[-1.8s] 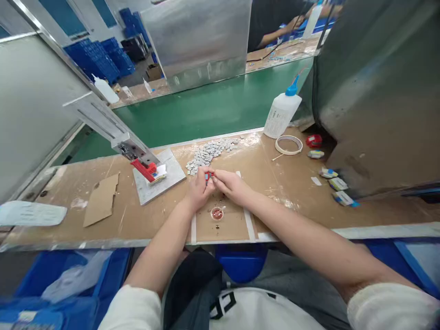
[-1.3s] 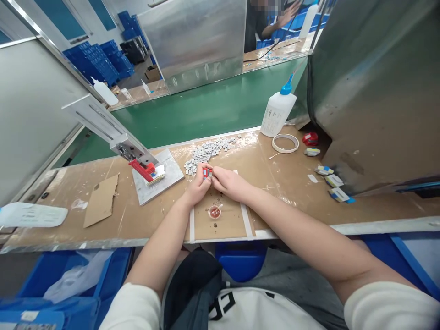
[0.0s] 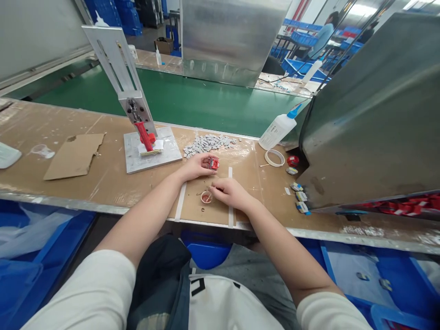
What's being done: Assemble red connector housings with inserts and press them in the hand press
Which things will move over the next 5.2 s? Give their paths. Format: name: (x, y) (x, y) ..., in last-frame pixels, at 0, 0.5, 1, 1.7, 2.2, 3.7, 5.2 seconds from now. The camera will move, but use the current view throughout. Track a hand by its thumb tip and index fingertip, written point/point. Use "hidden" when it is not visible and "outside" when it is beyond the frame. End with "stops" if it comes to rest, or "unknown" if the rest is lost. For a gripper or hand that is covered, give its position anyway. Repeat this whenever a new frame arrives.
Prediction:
red connector housing: (211, 163) (214, 168) (215, 169) (216, 170) (216, 170) (216, 169) (213, 172)
thin glue applicator stick: (209, 192) (227, 166) (224, 172) (227, 169) (224, 172) (212, 195) (212, 195)
left hand: (218, 175)/(219, 161) (219, 181)/(221, 169) (219, 180)/(221, 171) (220, 181)/(221, 170) (219, 181)/(221, 170) (211, 174)/(212, 168) (211, 175)/(215, 169)
right hand: (208, 189)/(221, 195) (234, 157)/(240, 173) (228, 164)/(237, 174) (231, 158)/(240, 171) (229, 164)/(239, 174) (215, 174)/(217, 174) (247, 179)/(249, 175)

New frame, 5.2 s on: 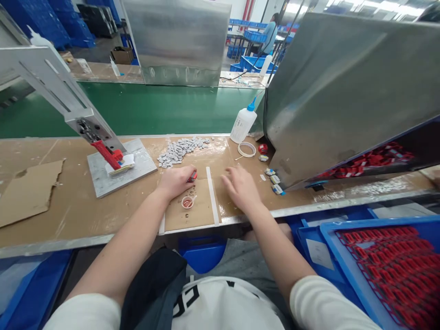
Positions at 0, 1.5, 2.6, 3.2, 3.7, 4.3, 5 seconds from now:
red connector housing: (192, 177) (186, 169) (163, 170) (102, 206) (99, 200) (94, 183) (115, 157)
red connector housing: (118, 156) (118, 156) (118, 156) (118, 156) (118, 156) (138, 179) (141, 189)
red hand press lever: (107, 155) (107, 155) (107, 155) (112, 159) (64, 85) stops
small white and blue fitting block: hidden (215, 175) (160, 162) (105, 201) (105, 195) (99, 183) hidden
left hand: (191, 180)/(193, 173) (192, 174)/(188, 165) (175, 174)/(168, 162) (111, 202)/(111, 195) (109, 197)/(105, 187) (104, 187)/(96, 171) (119, 172)/(110, 151)
right hand: (224, 177)/(226, 172) (212, 181)/(211, 174) (158, 166)/(159, 159) (93, 147)/(105, 166) (79, 101)/(91, 106) (122, 182)/(137, 178) (104, 169)/(116, 159)

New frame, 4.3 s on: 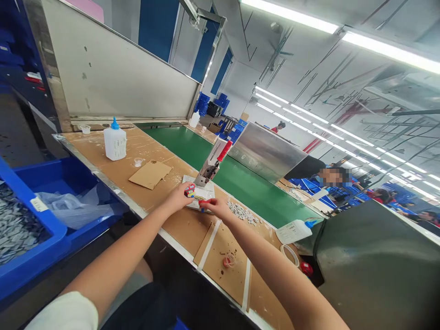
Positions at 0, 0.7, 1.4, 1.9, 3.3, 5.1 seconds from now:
red connector housing: (189, 192) (205, 186) (202, 186) (203, 187) (200, 185) (212, 186)
red connector housing: (204, 207) (202, 216) (202, 216) (202, 216) (202, 217) (297, 211)
red hand press lever: (224, 150) (224, 150) (224, 150) (223, 171) (208, 185) (208, 185)
left hand: (193, 199)/(194, 187) (198, 194)/(204, 180) (205, 191)/(205, 185) (206, 191)/(206, 185) (199, 185)/(205, 181) unknown
right hand: (199, 203)/(205, 206) (200, 189)/(203, 186) (219, 181)/(220, 178) (217, 171)/(217, 167) (200, 227)/(198, 214) unknown

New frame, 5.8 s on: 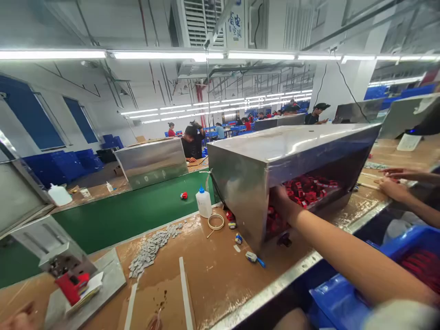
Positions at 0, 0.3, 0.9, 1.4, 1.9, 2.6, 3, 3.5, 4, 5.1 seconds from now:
red connector housing: hidden (236, 251) (143, 262) (144, 261) (152, 264) (156, 271) (157, 273) (157, 273) (153, 267) (137, 260)
red connector housing: hidden (248, 278) (206, 270) (180, 265) stops
thin glue applicator stick: (164, 319) (164, 319) (164, 319) (157, 322) (156, 322) (169, 270) (166, 265) (165, 267) (160, 282) (161, 317)

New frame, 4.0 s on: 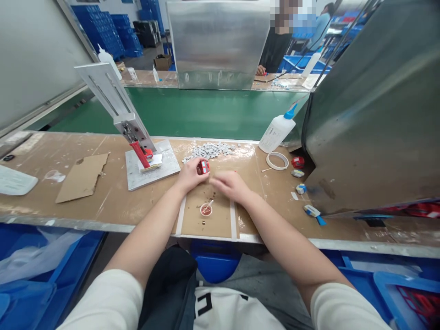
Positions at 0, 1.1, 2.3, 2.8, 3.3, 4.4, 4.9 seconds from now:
red connector housing: (203, 168) (192, 156) (199, 164) (200, 165) (204, 168) (206, 169) (208, 171)
thin glue applicator stick: (211, 182) (210, 205) stops
left hand: (207, 173)/(207, 163) (197, 161)/(195, 151) (206, 172)/(205, 158) (207, 173)/(207, 159) (210, 176)/(210, 163) (212, 176)/(212, 163) (215, 177)/(215, 165)
right hand: (206, 181)/(217, 188) (210, 159)/(209, 156) (207, 187)/(209, 188) unknown

